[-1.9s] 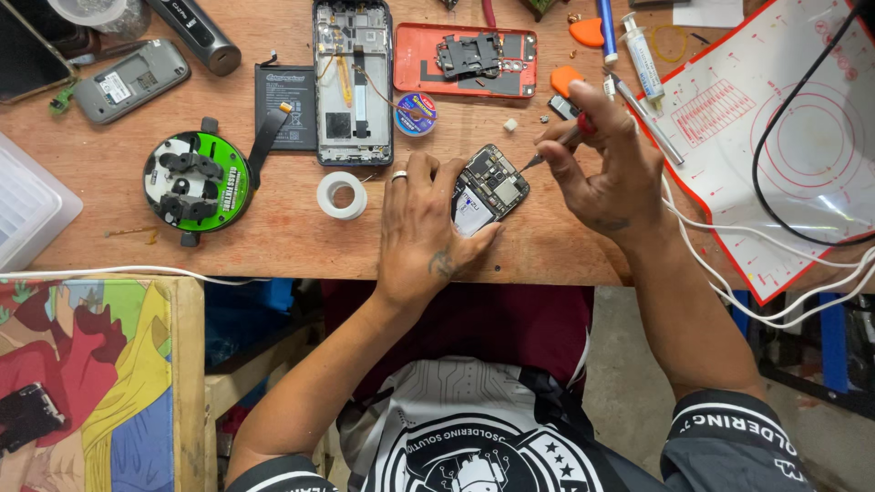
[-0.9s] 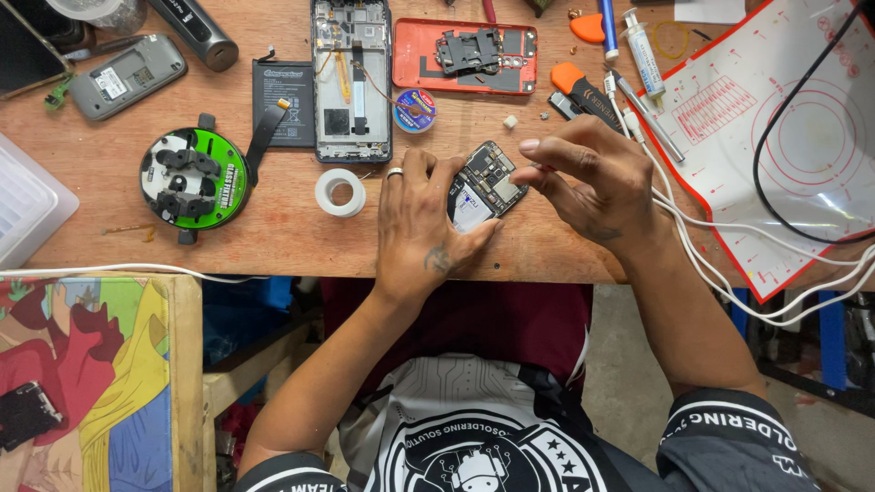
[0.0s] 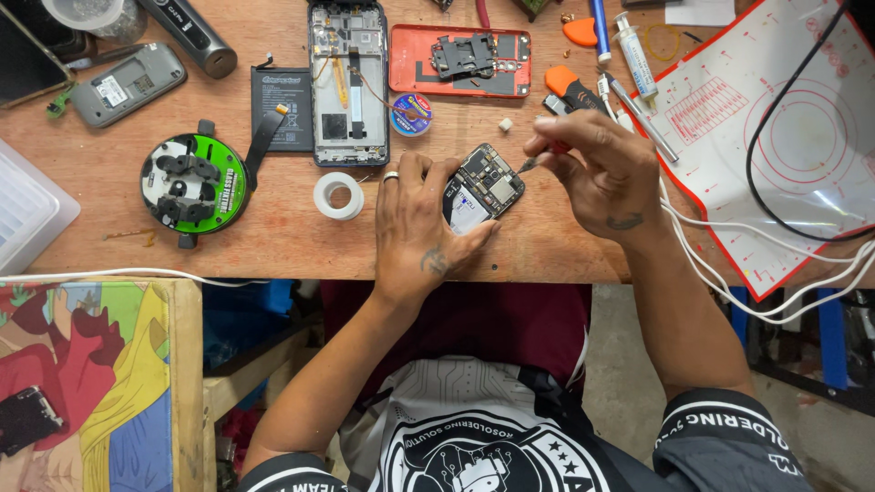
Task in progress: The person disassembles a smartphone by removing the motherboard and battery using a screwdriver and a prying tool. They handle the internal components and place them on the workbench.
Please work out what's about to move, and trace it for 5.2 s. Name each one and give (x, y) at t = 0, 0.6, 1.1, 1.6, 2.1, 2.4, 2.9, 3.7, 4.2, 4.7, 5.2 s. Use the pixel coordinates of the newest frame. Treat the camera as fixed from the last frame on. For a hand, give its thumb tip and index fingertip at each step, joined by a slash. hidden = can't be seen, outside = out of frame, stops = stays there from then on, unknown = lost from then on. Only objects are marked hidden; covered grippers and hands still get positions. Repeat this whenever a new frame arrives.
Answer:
precision screwdriver with red cap: (543, 156) (545, 150) (541, 156) (543, 141) (569, 124) (576, 123) (587, 112) (560, 122) stops
left hand: (490, 228)/(459, 158) (489, 229)/(459, 159) (489, 228)/(457, 162) (488, 227)/(458, 161) (495, 232)/(456, 157) (505, 193)/(486, 157) (493, 92)/(491, 97) (494, 228)/(454, 162) (491, 221)/(454, 163) (493, 219)/(456, 159) (494, 221)/(454, 154)
right hand: (533, 153)/(532, 115) (532, 159)/(544, 109) (533, 155)/(535, 118) (529, 179)/(546, 105) (561, 125)/(599, 73) (569, 121)/(610, 70) (582, 108)/(626, 61) (544, 137)/(556, 115) (485, 211)/(506, 156) (490, 207)/(508, 161) (504, 175)/(506, 138)

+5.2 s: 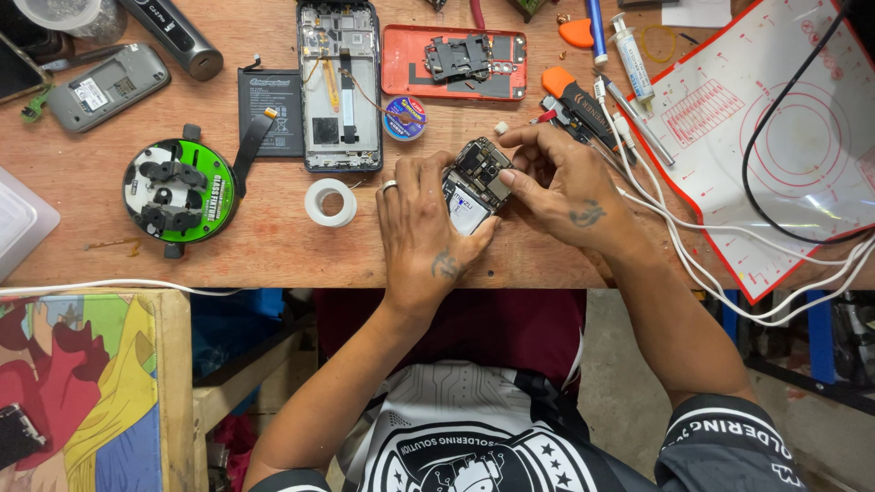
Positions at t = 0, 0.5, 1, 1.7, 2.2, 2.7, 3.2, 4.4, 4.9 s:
phone motherboard: (485, 169) (491, 166) (484, 164) (512, 136) (496, 163) (496, 167) (496, 169) (488, 164) (485, 181)
left hand: (492, 224)/(451, 157) (496, 221)/(451, 159) (496, 213)/(448, 157) (500, 223)/(445, 148) (488, 193)/(473, 127) (496, 200)/(466, 148) (495, 198)/(457, 164) (459, 168)/(455, 159) (471, 183)/(463, 136)
right hand: (502, 178)/(504, 140) (509, 179)/(507, 144) (499, 184)/(502, 141) (535, 152)/(542, 116) (523, 160)/(527, 131) (523, 159)/(530, 140) (532, 163)/(524, 157) (524, 163)/(522, 193) (511, 185)/(500, 159)

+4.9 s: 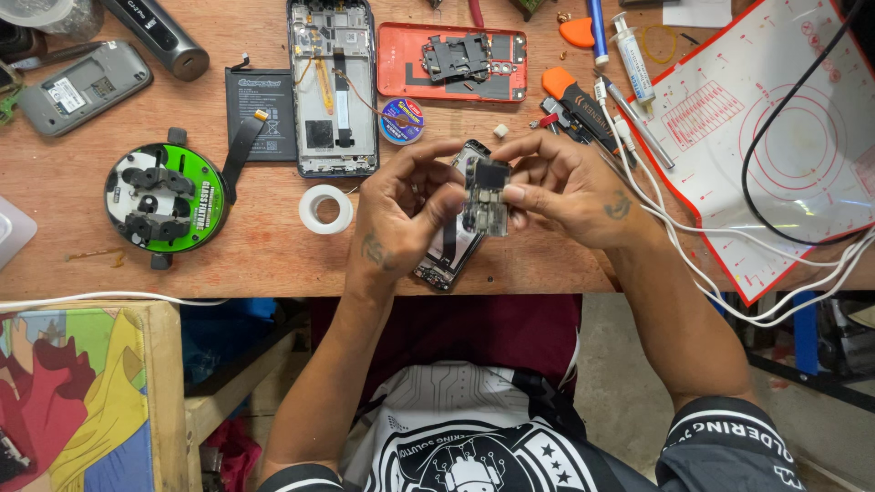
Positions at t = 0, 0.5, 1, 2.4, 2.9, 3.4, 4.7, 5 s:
phone motherboard: (485, 195) (482, 190) (480, 185) (485, 168) (484, 168) (464, 170) (471, 186) (492, 171)
small dark shield cover: (491, 175) (487, 173) (491, 169) hidden hidden hidden (526, 152) hidden
left hand: (470, 196)/(460, 143) (488, 226)/(471, 151) (481, 212)/(469, 146) (473, 197)/(491, 155) (471, 193)/(490, 151) (464, 181)/(463, 158) (461, 186)/(460, 155) (474, 201)/(456, 181)
right hand: (509, 194)/(496, 165) (522, 184)/(496, 165) (516, 183)/(499, 161) (491, 176)/(512, 158) (498, 179)/(519, 170) (494, 203)/(508, 190) (528, 137)/(537, 121) (507, 180)/(510, 133)

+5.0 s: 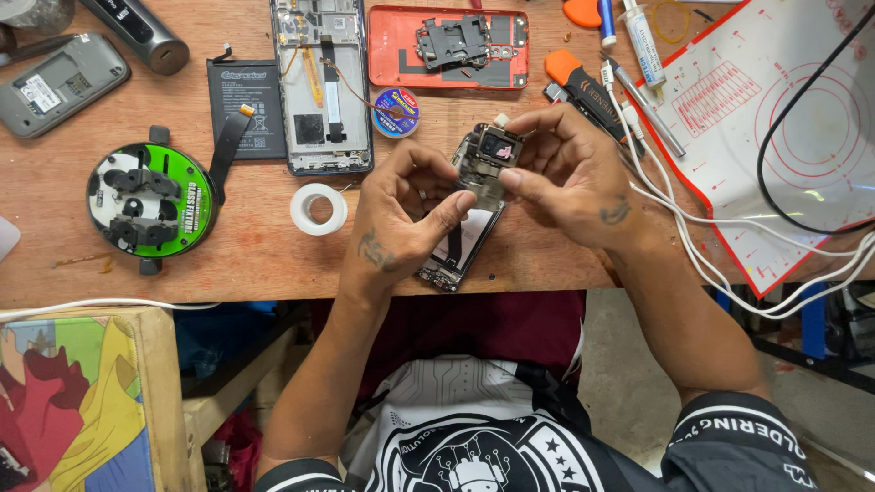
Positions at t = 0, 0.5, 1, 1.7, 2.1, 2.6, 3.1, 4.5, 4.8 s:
phone motherboard: (488, 165) (503, 195) (499, 182) (490, 182) (493, 181) (498, 183) stops
left hand: (470, 197)/(450, 176) (469, 190)/(465, 173) (460, 187)/(439, 165) (477, 187)/(457, 172) (477, 187)/(459, 173) (453, 178)/(462, 175) (458, 183)/(461, 183) (462, 191)/(463, 190) (461, 192)/(464, 189)
right hand: (504, 174)/(507, 124) (511, 177)/(517, 142) (515, 178)/(511, 127) (502, 184)/(512, 138) (505, 179)/(518, 128) stops

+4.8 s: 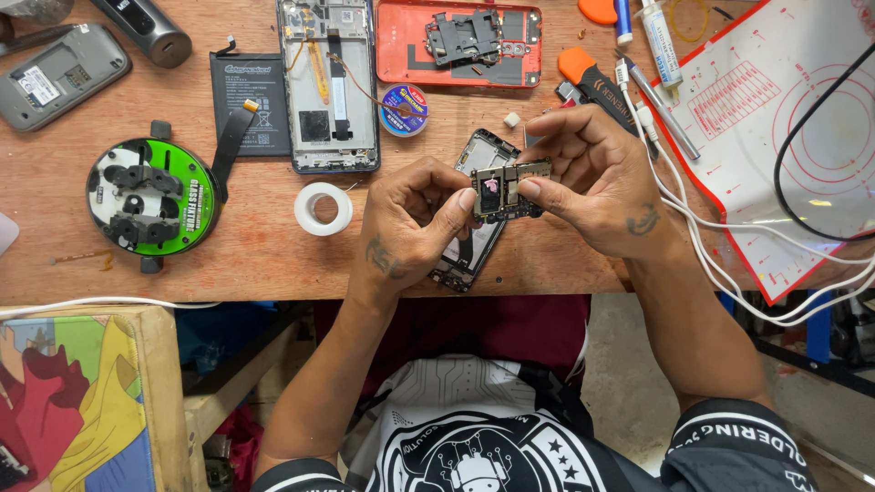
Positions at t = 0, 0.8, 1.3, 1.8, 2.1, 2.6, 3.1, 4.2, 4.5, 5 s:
left hand: (472, 195)/(475, 192) (480, 199)/(479, 195) (471, 210)/(475, 207) (476, 214)/(479, 198) (491, 205)/(491, 177) (485, 194)/(487, 183) (461, 172)/(484, 183) (447, 169)/(460, 174) (476, 188)/(479, 186) (492, 191)/(470, 222)
right hand: (525, 185)/(535, 129) (520, 186)/(532, 127) (521, 195)/(524, 133) (519, 193)/(532, 130) (515, 200)/(525, 131) (513, 202)/(521, 133) (523, 201)/(526, 135) (528, 176)/(544, 113) (529, 174)/(552, 109) (519, 181)/(536, 117)

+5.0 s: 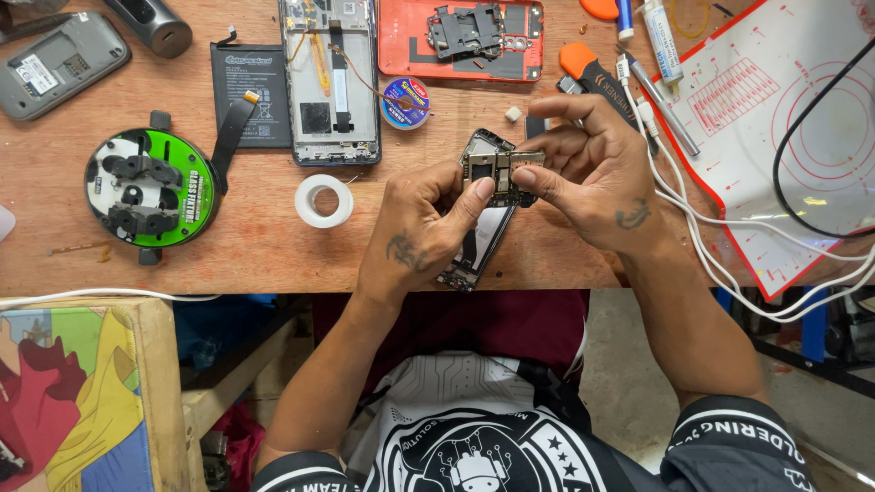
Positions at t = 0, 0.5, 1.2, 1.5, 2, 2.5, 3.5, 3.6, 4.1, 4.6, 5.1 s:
left hand: (491, 184)/(469, 216) (466, 176)/(470, 202) (466, 172)/(470, 208) (465, 174)/(469, 210) (464, 177)/(468, 213) (467, 179)/(471, 212) (459, 183)/(466, 216) (459, 183)/(467, 216) (467, 180)/(473, 211) (467, 181)/(471, 205) (474, 196)/(476, 122)
right hand: (519, 174)/(535, 111) (522, 168)/(539, 110) (535, 151)/(535, 118) (532, 153)/(533, 119) (531, 155)/(531, 119) (535, 152)/(535, 118) (531, 158)/(532, 120) stops

